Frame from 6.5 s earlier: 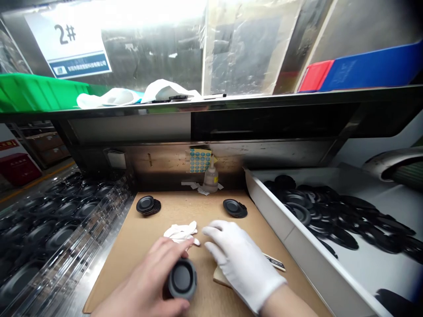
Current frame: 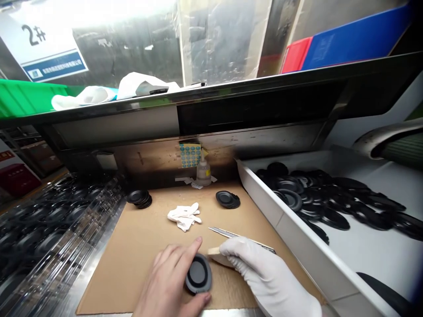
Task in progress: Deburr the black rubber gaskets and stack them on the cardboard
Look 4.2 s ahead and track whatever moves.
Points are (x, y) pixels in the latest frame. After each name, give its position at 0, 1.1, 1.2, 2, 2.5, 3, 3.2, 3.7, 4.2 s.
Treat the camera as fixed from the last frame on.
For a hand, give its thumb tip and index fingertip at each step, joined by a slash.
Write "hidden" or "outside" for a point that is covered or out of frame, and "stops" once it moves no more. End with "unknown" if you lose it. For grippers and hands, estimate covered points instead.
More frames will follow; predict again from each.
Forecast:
wooden deburring tool: (222, 256) (194, 292) (197, 300) (230, 315) (198, 304) (229, 274) (238, 265) (209, 293) hidden
black rubber gasket: (198, 274) (204, 311) (204, 313) (205, 302) (205, 312) (202, 307) (198, 305) stops
right hand: (225, 252)/(217, 258) (197, 275)/(193, 278) (195, 278)/(193, 279) (215, 309)/(218, 310) outside/(204, 316) unknown

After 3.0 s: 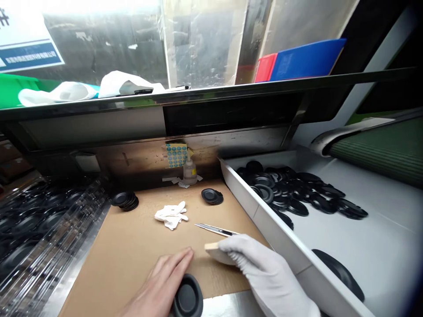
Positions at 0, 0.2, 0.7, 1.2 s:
wooden deburring tool: (211, 262) (219, 253) (193, 282) hidden
left hand: (187, 315)/(192, 250) (187, 314)/(187, 244) outside/(184, 239) outside/(187, 240)

